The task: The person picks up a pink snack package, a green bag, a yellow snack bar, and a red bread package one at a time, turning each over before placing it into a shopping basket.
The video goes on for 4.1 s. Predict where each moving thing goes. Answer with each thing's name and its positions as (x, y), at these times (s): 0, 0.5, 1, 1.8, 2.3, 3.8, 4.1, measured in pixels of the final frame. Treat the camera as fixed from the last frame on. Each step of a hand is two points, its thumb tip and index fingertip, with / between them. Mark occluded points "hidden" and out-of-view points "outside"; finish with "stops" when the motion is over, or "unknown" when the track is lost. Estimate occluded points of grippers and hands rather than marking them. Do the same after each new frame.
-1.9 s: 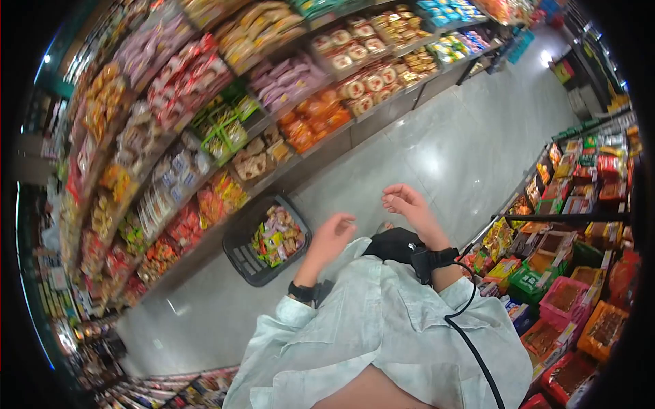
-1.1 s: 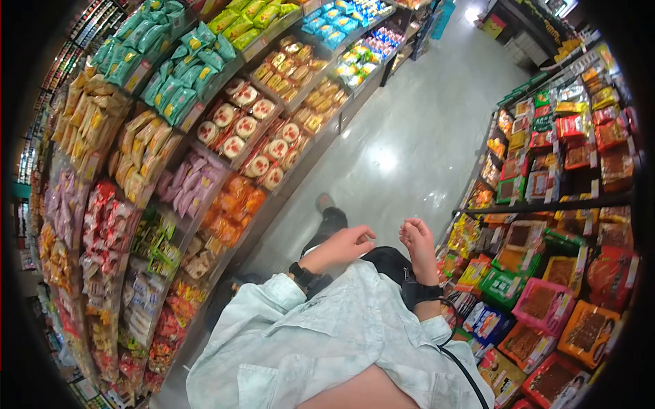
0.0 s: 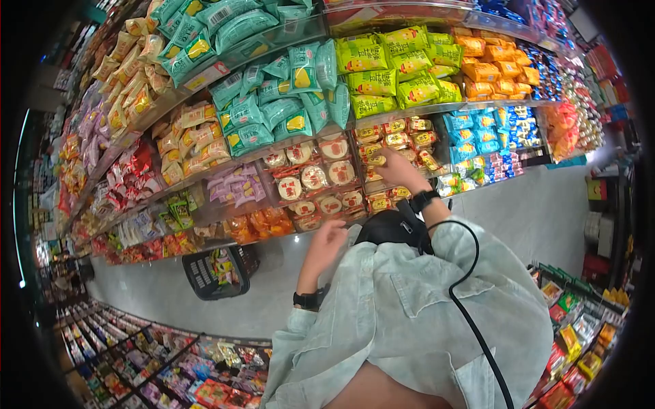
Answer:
yellow snack bar: (397, 140) (399, 140) (378, 267) (340, 380) (290, 402) (161, 344) (154, 322)
left hand: (343, 233)/(343, 226) (345, 235)/(343, 227) (359, 282)/(358, 248) (338, 366)/(337, 360) (299, 395)/(288, 384) (178, 347)/(178, 349) (169, 325)/(171, 326)
right hand: (378, 170)/(377, 157) (387, 163)/(387, 149) (389, 277)/(395, 258) (352, 376)/(349, 363) (311, 395)/(301, 384) (171, 342)/(167, 339) (167, 318)/(164, 314)

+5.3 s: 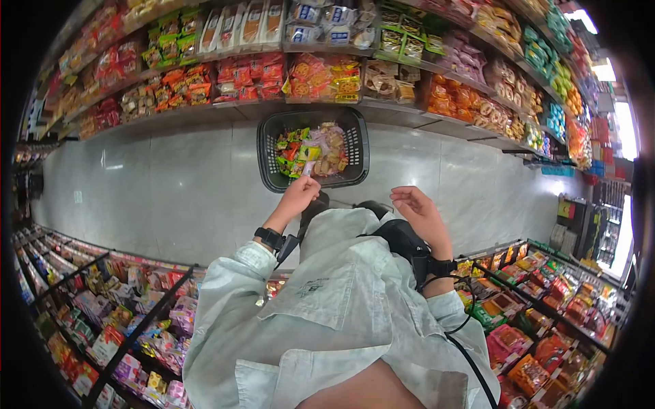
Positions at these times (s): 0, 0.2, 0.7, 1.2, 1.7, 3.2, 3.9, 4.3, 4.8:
yellow snack bar: (309, 169) (324, 175) hidden hidden hidden hidden hidden hidden hidden
red bread package: hidden hidden hidden (111, 60) (111, 60) (111, 60) (111, 60) (111, 61) (92, 78)
left hand: (319, 187)/(318, 188) (331, 188)/(330, 188) (333, 269)/(332, 263) (272, 276)/(270, 266) (174, 261)/(175, 256) (99, 172)/(101, 171) (90, 132)/(93, 130) (91, 117)/(94, 115) (81, 87)/(89, 83)
right hand: (398, 203)/(395, 193) (408, 222)/(406, 210) (365, 257)/(358, 250) (300, 251)/(298, 247) (173, 236)/(175, 233) (94, 115)/(95, 115) (102, 67)/(108, 63) (111, 59)/(115, 59) (87, 78)/(86, 81)

